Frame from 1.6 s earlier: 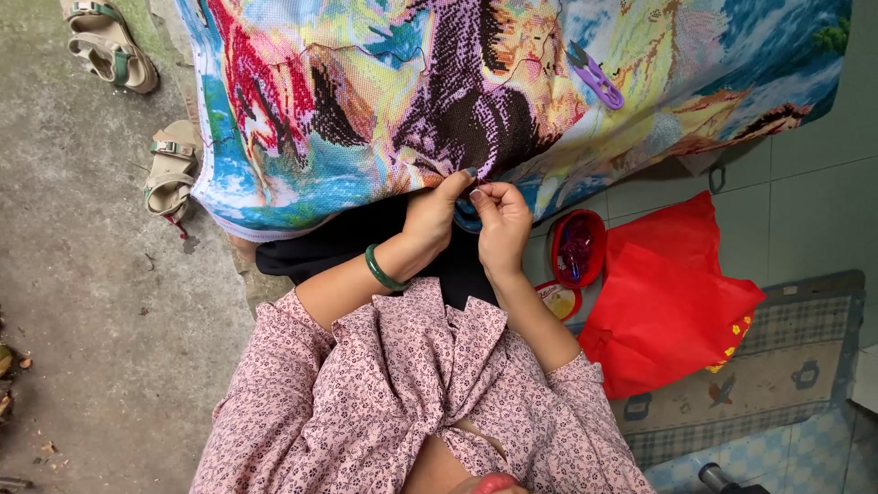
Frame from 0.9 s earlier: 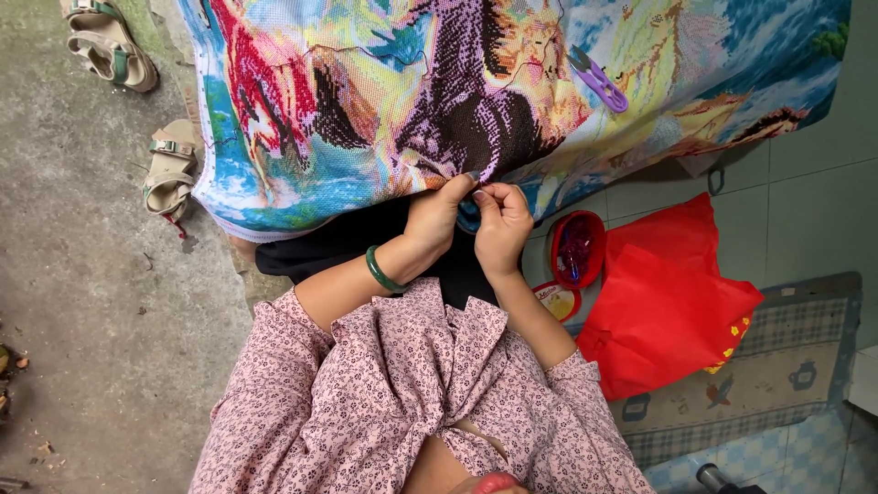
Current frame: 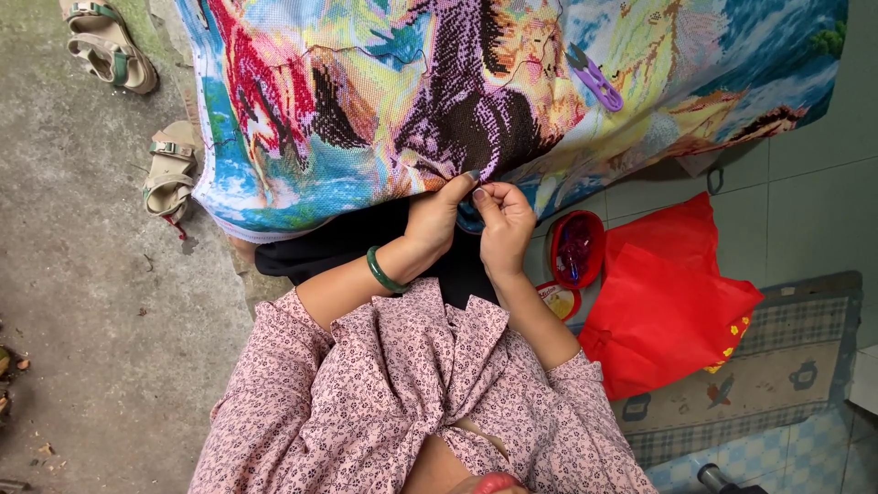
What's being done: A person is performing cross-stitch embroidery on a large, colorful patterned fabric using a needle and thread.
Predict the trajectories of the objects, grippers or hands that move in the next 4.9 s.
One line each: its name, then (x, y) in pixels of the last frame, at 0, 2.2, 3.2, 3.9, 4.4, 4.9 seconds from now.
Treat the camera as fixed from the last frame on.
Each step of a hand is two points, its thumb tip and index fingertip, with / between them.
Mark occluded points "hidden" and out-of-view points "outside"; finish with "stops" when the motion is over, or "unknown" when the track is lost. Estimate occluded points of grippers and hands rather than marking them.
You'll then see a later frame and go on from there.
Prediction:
needle with dark red thread: (477, 185) hidden (485, 175) (493, 227) (482, 195) (480, 191)
right hand: (480, 188)/(481, 189) (793, 235)/(812, 190) (489, 165)/(487, 165) (490, 232)/(497, 218) (486, 200)/(486, 195) (485, 197)/(487, 192)

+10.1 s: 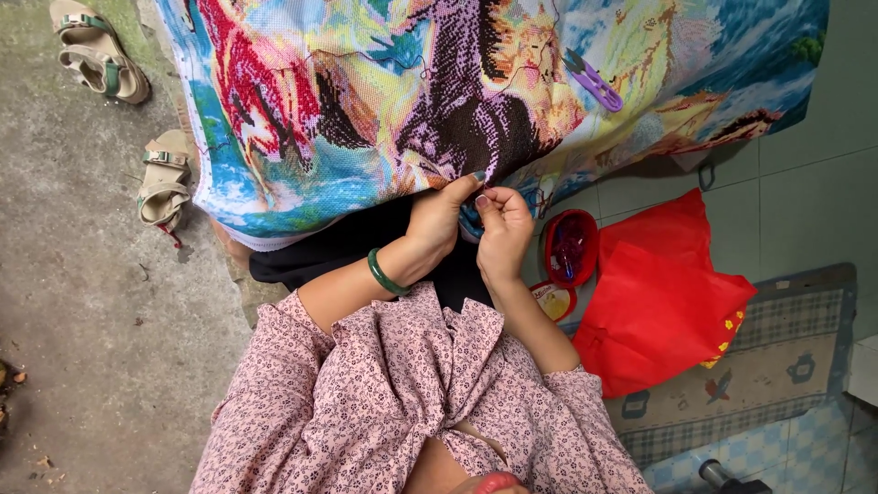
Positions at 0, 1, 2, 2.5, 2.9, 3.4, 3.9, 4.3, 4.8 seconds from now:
colorful horse-pattern cross-stitch fabric: (481, 95) (484, 94) (461, 99) (449, 107) (454, 112) (470, 114) stops
needle with dark red thread: (481, 191) (487, 187) hidden hidden hidden (486, 202) (481, 184) (486, 232) hidden
left hand: (484, 176)/(472, 172) (479, 176)/(476, 172) (441, 163)/(433, 155) (434, 160)/(424, 159) (444, 169)/(434, 162) (461, 184)/(445, 172) (484, 193)/(466, 182) (471, 195)/(457, 194) (423, 178)/(429, 174)
right hand: (481, 194)/(484, 194) (489, 184)/(517, 184) unknown

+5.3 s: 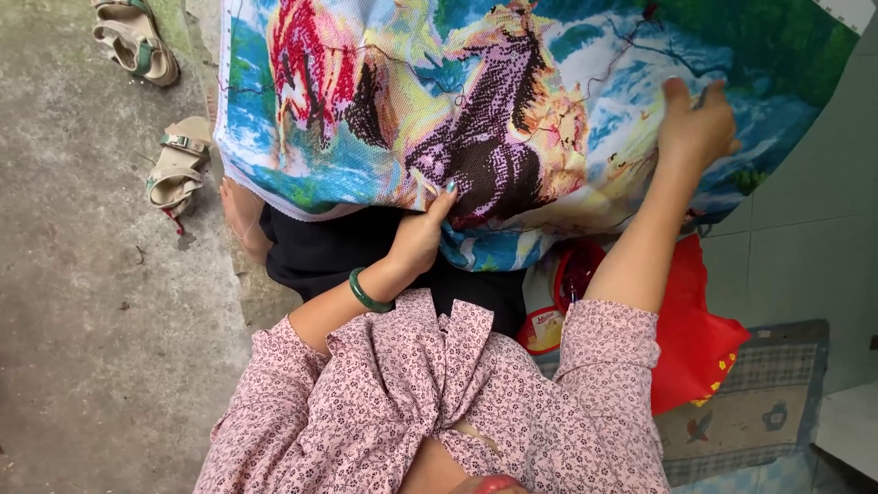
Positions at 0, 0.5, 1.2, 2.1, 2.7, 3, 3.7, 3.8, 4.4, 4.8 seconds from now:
colorful horse-pattern cross-stitch fabric: (508, 132) (482, 117) (509, 116) stops
needle with dark red thread: hidden hidden (530, 230) (503, 205) (504, 209) (518, 209) (525, 206) (518, 206) stops
left hand: (453, 191)/(456, 190) (467, 199)/(469, 194) (505, 187)/(497, 181) (494, 199)/(492, 194) (488, 202)/(488, 194) (490, 202)/(490, 191) stops
right hand: (674, 77)/(720, 80) outside (539, 231)/(541, 221) (503, 208)/(507, 202) (503, 213)/(507, 207) (521, 210)/(522, 206) (529, 212)/(531, 202) (526, 211)/(523, 207) (520, 207)/(519, 198) (520, 206)/(519, 198)

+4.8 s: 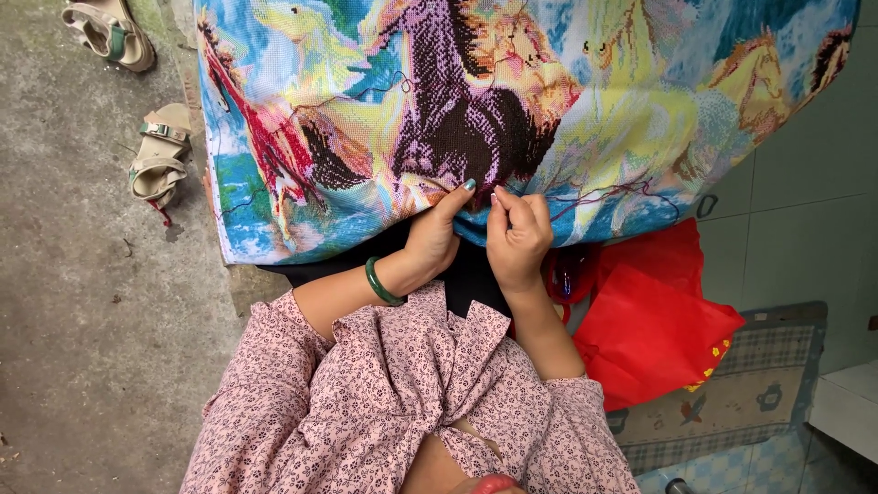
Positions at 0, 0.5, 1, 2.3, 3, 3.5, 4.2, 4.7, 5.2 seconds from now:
left hand: (476, 192)/(470, 178) (475, 186)/(471, 172) (477, 186)/(472, 172) (492, 180)/(479, 167) (486, 179)/(478, 167) (485, 178)/(480, 168) (486, 179)/(477, 167) (486, 180)/(477, 168) (490, 171)/(482, 160)

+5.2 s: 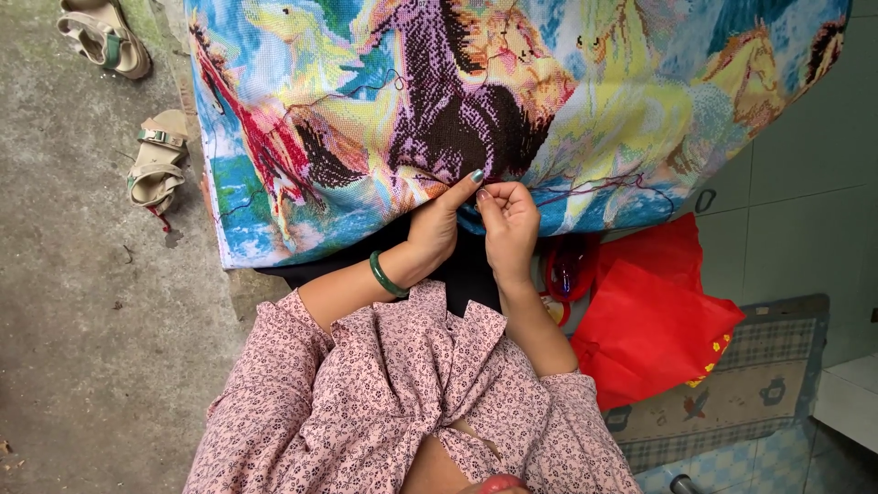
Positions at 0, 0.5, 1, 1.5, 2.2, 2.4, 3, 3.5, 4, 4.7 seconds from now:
needle with dark red thread: (480, 189) (478, 188) (480, 188) (482, 167) (527, 183) (504, 176) (488, 159) (465, 203) (522, 150) (480, 136)
left hand: (484, 171)/(475, 160) (485, 171)/(473, 171) (486, 174)/(473, 177) (472, 162)/(473, 158) (464, 170)/(470, 162) (463, 163)/(473, 159) (460, 167)/(472, 165) (471, 186)/(470, 176) (486, 188)/(474, 167) (485, 186)/(477, 162)
right hand: (484, 192)/(484, 191) (481, 189)/(485, 190) (483, 188)/(484, 191) (480, 172)/(489, 154) (533, 180)/(532, 172) (505, 180)/(509, 162) (488, 151)/(491, 159) (470, 205)/(469, 203) (530, 156)/(523, 137) (479, 132)/(486, 140)

